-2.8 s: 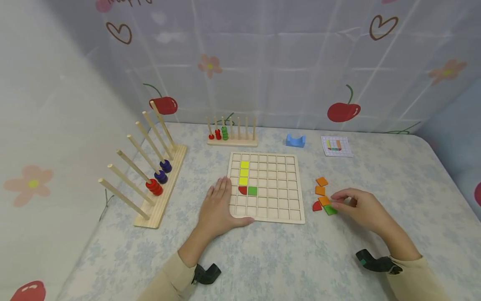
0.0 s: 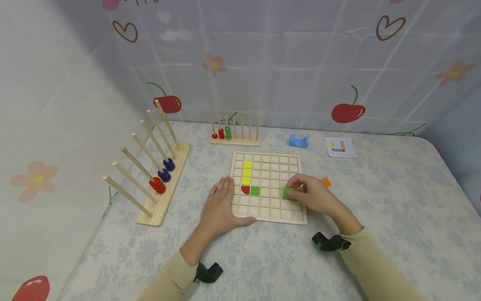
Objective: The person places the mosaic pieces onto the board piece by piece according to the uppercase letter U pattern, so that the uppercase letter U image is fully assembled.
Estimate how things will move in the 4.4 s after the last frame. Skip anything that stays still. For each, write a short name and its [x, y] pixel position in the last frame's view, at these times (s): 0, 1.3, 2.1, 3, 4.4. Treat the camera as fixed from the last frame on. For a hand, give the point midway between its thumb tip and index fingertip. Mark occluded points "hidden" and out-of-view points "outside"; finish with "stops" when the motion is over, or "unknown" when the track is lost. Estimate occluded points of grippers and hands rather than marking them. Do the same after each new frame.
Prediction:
green square tile: [287, 193] [265, 191] stops
right hand: [289, 192] [265, 189] [274, 189] [321, 199] [320, 204]

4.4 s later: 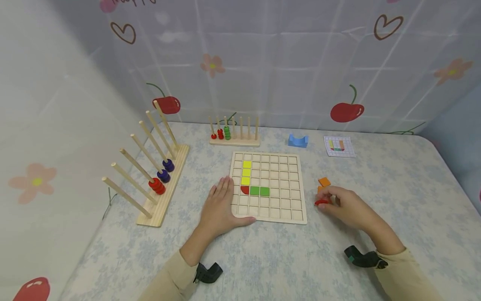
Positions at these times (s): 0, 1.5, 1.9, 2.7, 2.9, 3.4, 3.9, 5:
red quarter-circle tile: [322, 201] [306, 186] [285, 187] [276, 189] stops
right hand: [319, 204] [305, 187] [285, 189] [274, 192] [274, 192] [273, 195] [294, 189] [327, 201]

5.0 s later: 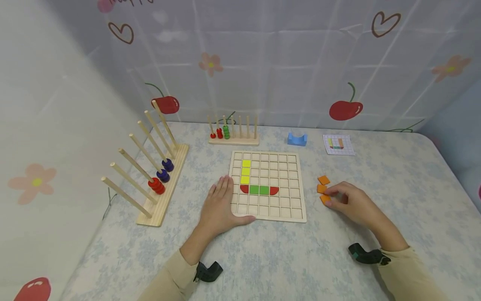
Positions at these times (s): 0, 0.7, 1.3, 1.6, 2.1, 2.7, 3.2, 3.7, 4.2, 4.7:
orange square tile: [325, 199] [325, 200] [324, 200] [313, 190] [283, 182] [274, 180] stops
right hand: [326, 199] [326, 201] [324, 201] [312, 192] [284, 181] [274, 180] [274, 181] [274, 183] [294, 178] [325, 175]

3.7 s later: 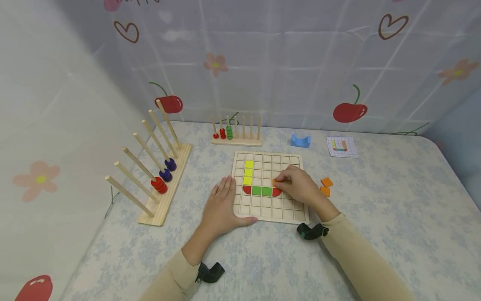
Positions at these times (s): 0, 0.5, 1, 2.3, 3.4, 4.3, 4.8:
orange square tile: [327, 181] [327, 181] [327, 181] [330, 181] [280, 170] [277, 174] [277, 175]
right hand: [277, 185] [297, 180] [328, 177] [330, 181] [281, 169] [278, 173] [280, 174]

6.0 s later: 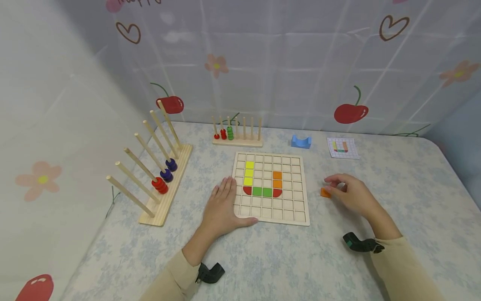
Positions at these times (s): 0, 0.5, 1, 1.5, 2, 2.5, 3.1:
orange square tile: [325, 192] [324, 192] [326, 192] [315, 180] [290, 168] [278, 166] [277, 167]
right hand: [327, 185] [326, 190] [326, 192] [317, 180] [292, 167] [280, 164] [278, 165]

